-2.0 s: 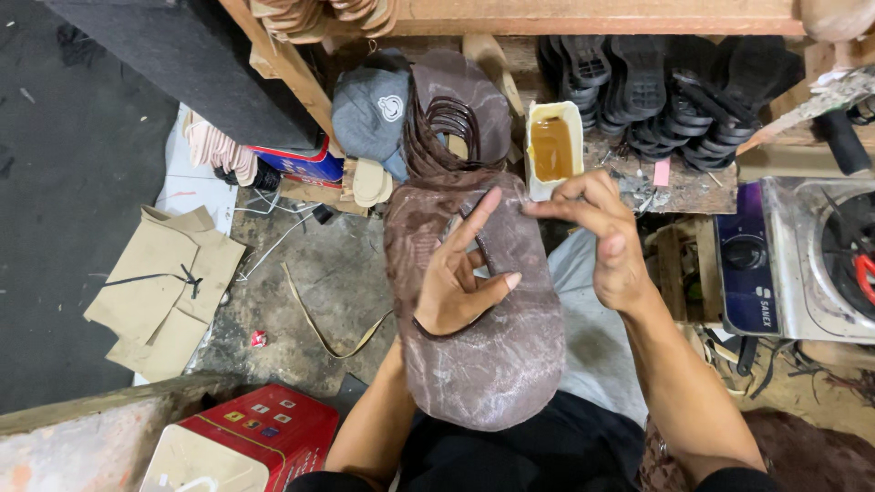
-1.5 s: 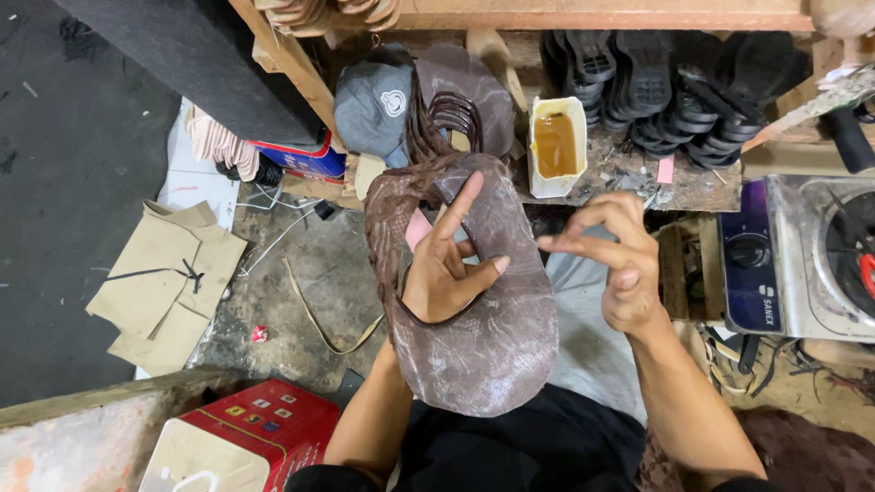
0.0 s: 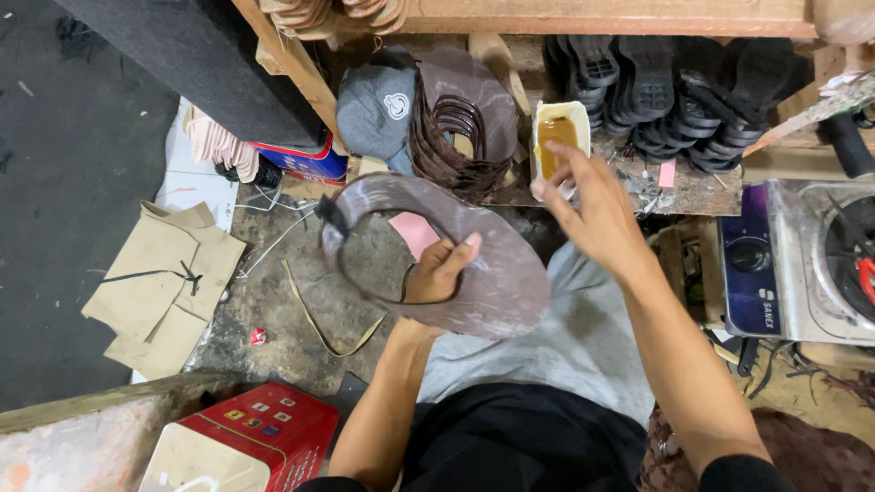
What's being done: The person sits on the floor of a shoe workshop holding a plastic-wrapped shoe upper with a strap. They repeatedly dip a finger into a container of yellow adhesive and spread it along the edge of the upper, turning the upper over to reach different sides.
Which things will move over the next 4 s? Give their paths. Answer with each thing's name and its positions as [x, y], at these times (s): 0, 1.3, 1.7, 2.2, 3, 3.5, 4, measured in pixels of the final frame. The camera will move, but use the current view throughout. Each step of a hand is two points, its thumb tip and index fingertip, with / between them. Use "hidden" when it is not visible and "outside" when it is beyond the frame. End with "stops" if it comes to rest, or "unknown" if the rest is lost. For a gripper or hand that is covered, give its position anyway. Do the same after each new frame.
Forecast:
brown shoe upper with black strap: [458, 260] [467, 275] [466, 277] [460, 271] [440, 271] [450, 276] [442, 278]
left hand: [475, 238]/[483, 254] [489, 244]/[508, 233] [492, 248]/[511, 240] [480, 242]/[496, 228] [479, 256]/[491, 236] [498, 261]/[517, 245] [479, 261]/[493, 236]
right hand: [533, 187]/[547, 140] [674, 249]/[555, 235] [653, 265]/[544, 222] [644, 276]/[547, 236] [510, 189]/[552, 163] [688, 184]/[562, 201] [703, 211]/[565, 243]

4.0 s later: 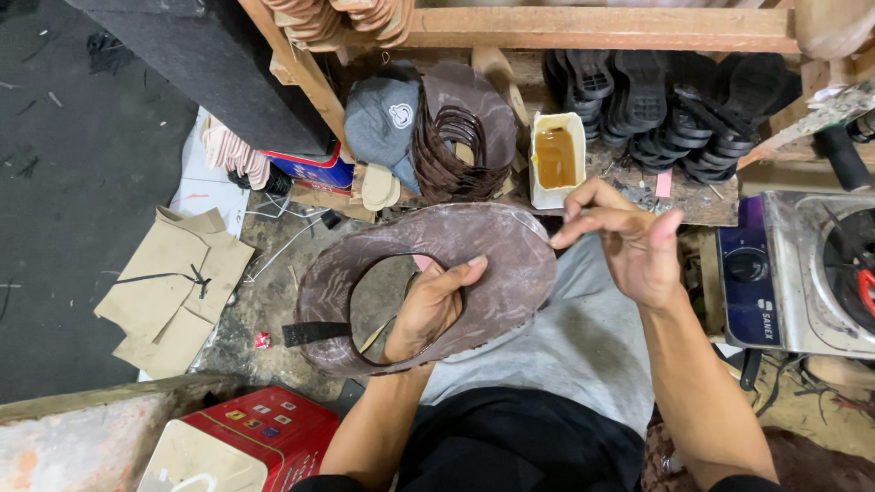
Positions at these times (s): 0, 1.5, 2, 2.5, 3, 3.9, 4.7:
brown shoe upper with black strap: [440, 280] [422, 292] [432, 279] [450, 288] [457, 297] [466, 277] [448, 266]
left hand: [476, 264]/[492, 241] [448, 254]/[458, 236] [479, 257]/[474, 231] [483, 256]/[495, 244] [489, 262]/[501, 251] [489, 248]/[505, 246] [500, 255]/[492, 283]
right hand: [690, 215]/[560, 247] [621, 270]/[537, 237] [505, 195]/[551, 181] [645, 233]/[547, 219] [653, 261]/[549, 230] [604, 261]/[546, 219] [562, 249]/[554, 219]

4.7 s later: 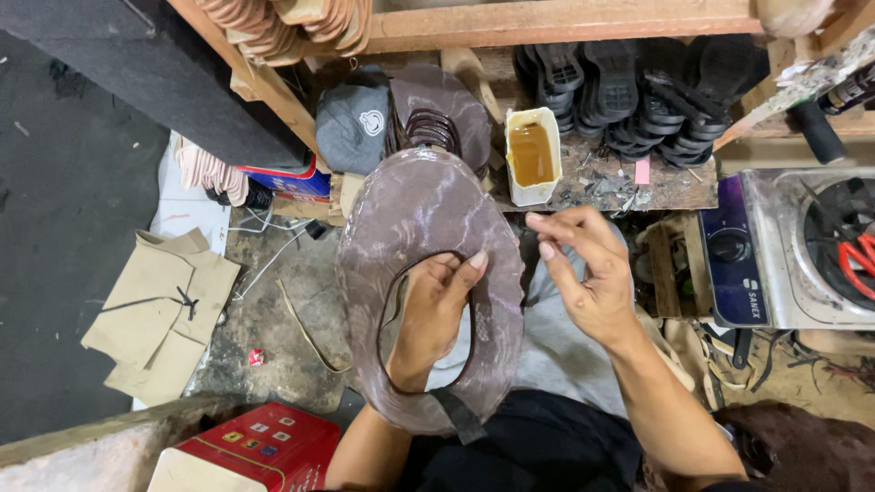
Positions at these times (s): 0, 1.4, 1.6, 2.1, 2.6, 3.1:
brown shoe upper with black strap: [431, 273] [410, 269] [417, 273] [426, 263] [415, 248] [395, 233]
left hand: [482, 257]/[477, 287] [464, 274]/[459, 256] [471, 252]/[463, 257] [483, 242]/[459, 267] [463, 223]/[447, 244] [444, 207]/[427, 235]
right hand: [543, 247]/[532, 218] [497, 176]/[525, 165] [530, 193]/[536, 197] [608, 290]/[525, 256] [570, 318]/[509, 261] [537, 347]/[500, 283]

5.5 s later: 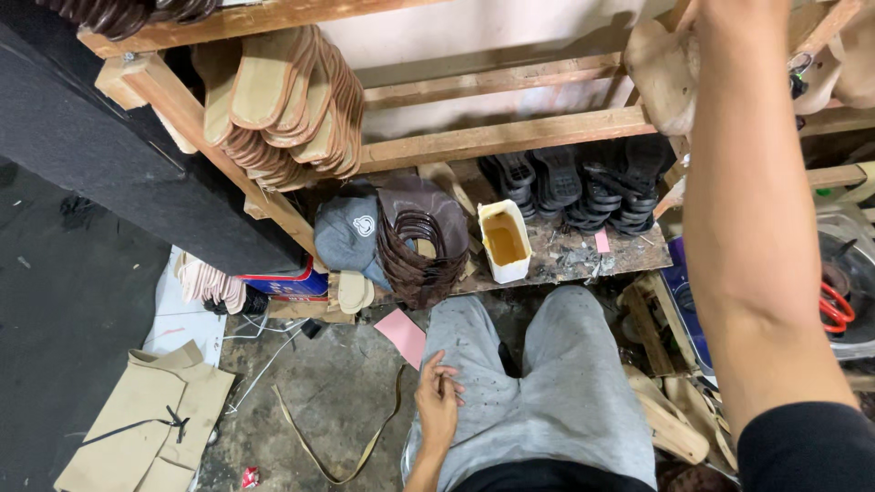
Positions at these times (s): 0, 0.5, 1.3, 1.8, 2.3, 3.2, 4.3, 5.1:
brown shoe upper with black strap: [424, 221] [424, 221] [424, 221] [425, 218] [436, 234] [439, 223] [540, 358] [410, 354]
left hand: [451, 366]/[445, 333] [454, 366]/[451, 335] [421, 287]/[420, 266] [469, 244]/[444, 239] [424, 215]/[398, 188] [402, 199]/[396, 196] [498, 368]/[510, 347] [489, 349]/[491, 332]

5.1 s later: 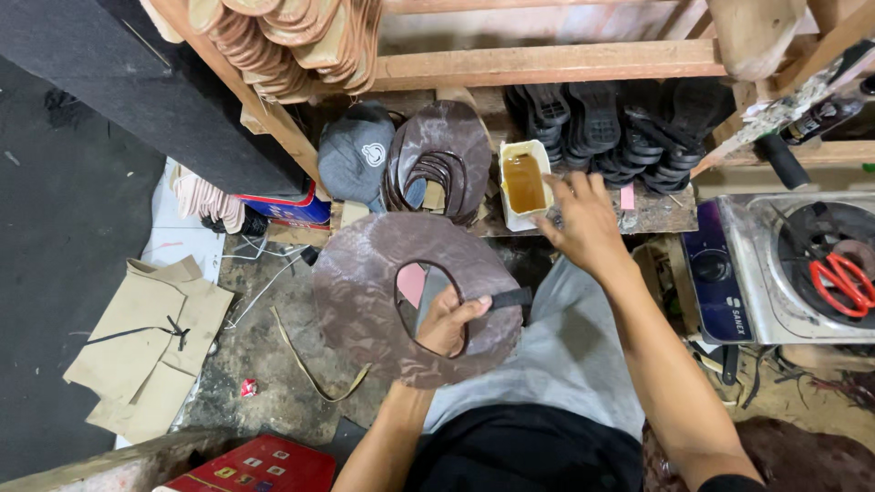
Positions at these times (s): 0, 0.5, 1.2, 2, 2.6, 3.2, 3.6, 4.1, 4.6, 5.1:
brown shoe upper with black strap: [413, 298] [382, 272] [443, 247] [476, 297] [434, 270] [433, 328] [398, 362] [451, 371] [467, 360] [468, 341]
left hand: [492, 298]/[497, 281] [447, 264]/[461, 265] [473, 262]/[493, 255] [459, 261]/[465, 260] [444, 249]/[441, 238] [456, 306]/[423, 259] [461, 274]/[462, 258] [470, 257]/[480, 251] [460, 258]/[458, 241] [437, 246]/[416, 215]
right hand: [525, 214]/[540, 161] [508, 217]/[524, 191] [600, 290]/[515, 243] [568, 325]/[518, 261] [539, 321]/[508, 265] [476, 210]/[517, 193] [565, 237]/[529, 230] [597, 285]/[521, 255] [556, 294]/[509, 237] [554, 306]/[512, 265]

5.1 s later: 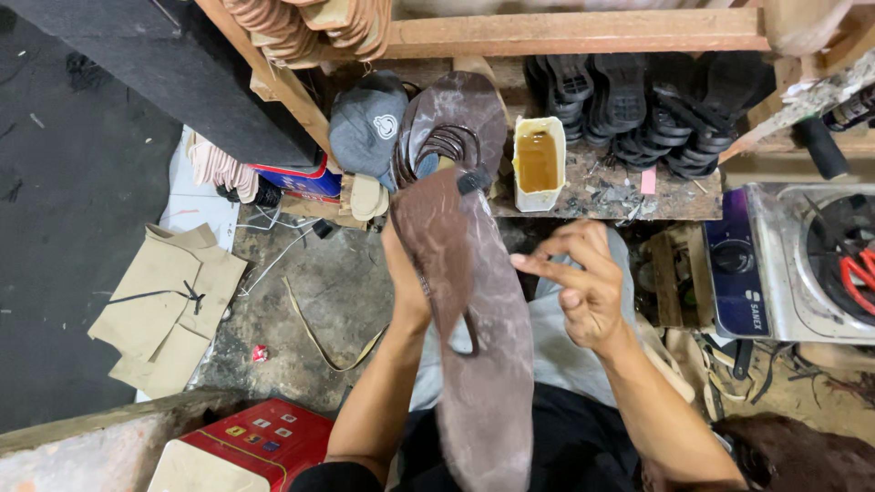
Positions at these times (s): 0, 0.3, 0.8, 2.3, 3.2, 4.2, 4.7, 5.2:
brown shoe upper with black strap: [472, 321] [467, 294] [462, 257] [457, 273] [477, 309] [447, 307] [419, 298] [425, 291]
left hand: [444, 224]/[426, 191] [428, 214]/[426, 188] [457, 244]/[441, 206] [460, 234]/[434, 210] [491, 257]/[511, 254] [460, 241]/[476, 230] [465, 269]/[473, 262] [468, 264]/[482, 259]
right hand: [561, 291]/[521, 247] [500, 250]/[527, 180] [488, 180]/[528, 159] [610, 299]/[524, 254] [604, 270]/[525, 229] [599, 275]/[529, 238] [501, 186]/[524, 147] [547, 202]/[545, 198]

